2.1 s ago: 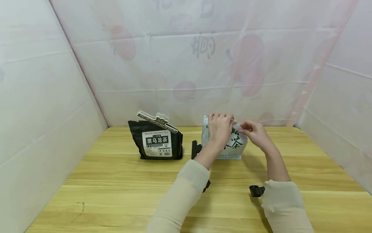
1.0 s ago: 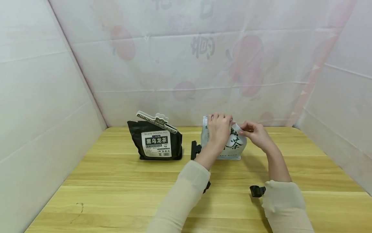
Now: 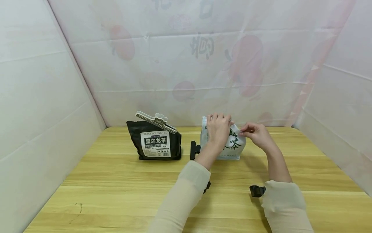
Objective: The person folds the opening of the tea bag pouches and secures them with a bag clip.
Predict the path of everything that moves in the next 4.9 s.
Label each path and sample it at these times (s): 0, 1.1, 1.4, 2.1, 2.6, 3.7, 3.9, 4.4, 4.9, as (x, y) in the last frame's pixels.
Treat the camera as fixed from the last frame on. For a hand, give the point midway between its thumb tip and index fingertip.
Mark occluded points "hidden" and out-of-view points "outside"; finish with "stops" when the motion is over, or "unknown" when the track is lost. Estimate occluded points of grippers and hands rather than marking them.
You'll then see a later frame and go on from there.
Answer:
left hand: (239, 120) (240, 121) (241, 123) (240, 121) (234, 121) (231, 120) (224, 115) (205, 119) (204, 139)

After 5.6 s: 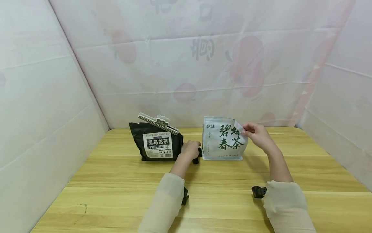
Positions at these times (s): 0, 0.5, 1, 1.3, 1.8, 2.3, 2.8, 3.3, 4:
black bag clip: (198, 155) (202, 162) (203, 163) (202, 166) (208, 164) (217, 149) (224, 143) (231, 128) (238, 114)
left hand: (205, 149) (206, 159) (209, 160) (210, 163) (214, 161) (224, 147) (231, 140) (239, 125) (247, 112)

